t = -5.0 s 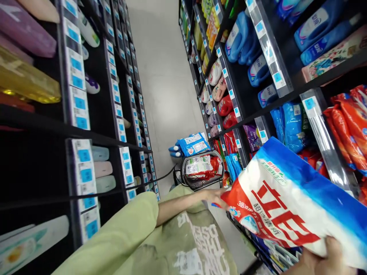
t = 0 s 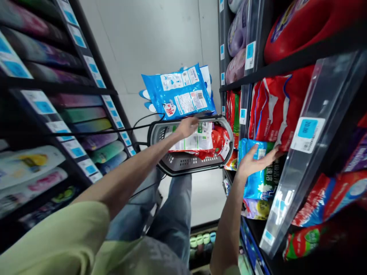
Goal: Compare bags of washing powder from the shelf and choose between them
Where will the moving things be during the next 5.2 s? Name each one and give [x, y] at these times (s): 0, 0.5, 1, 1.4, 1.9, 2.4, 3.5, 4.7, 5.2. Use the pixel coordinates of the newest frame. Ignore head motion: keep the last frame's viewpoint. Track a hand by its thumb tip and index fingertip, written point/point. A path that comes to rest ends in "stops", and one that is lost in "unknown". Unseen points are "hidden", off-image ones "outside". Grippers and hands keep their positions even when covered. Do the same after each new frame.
left hand: [198, 125]/[200, 122] [172, 157]/[175, 146] [179, 153]/[181, 140] [185, 155]/[181, 140] [163, 212]/[168, 184] unknown
right hand: [257, 145]/[277, 145] [201, 151]/[202, 152] [203, 144]/[206, 146] [193, 145]/[191, 150] [148, 244]/[137, 239] unknown

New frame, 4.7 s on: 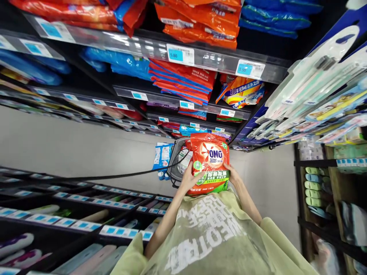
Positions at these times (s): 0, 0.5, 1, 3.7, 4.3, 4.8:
red and green OMO washing powder bag: [208, 163] [210, 169] [214, 169] hidden [242, 167] [240, 169]
left hand: [204, 172]/[198, 164] [195, 165]/[197, 164] [199, 163]/[201, 165] unknown

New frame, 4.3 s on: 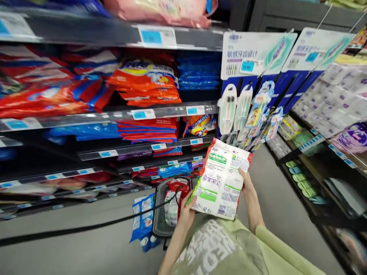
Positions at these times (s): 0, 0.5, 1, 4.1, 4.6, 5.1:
red and green OMO washing powder bag: [221, 180] [220, 183] [215, 183] [211, 182] [208, 179] [200, 186]
left hand: [197, 196]/[196, 190] [198, 201]/[198, 196] [201, 207]/[198, 201] [190, 192]/[194, 189] [185, 197]/[190, 194] [173, 201]/[178, 198]
right hand: [236, 168]/[235, 165] [233, 172]/[234, 165] [227, 170]/[225, 166] unknown

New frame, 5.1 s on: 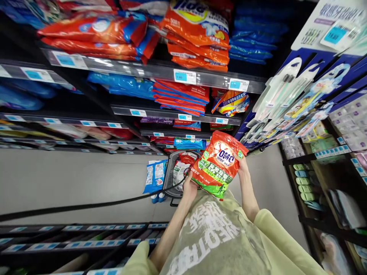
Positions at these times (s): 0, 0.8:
red and green OMO washing powder bag: [219, 164] [203, 178]
left hand: [194, 171]/[197, 169] [193, 183]/[197, 173]
right hand: [233, 154]/[235, 150] [213, 162]/[219, 157]

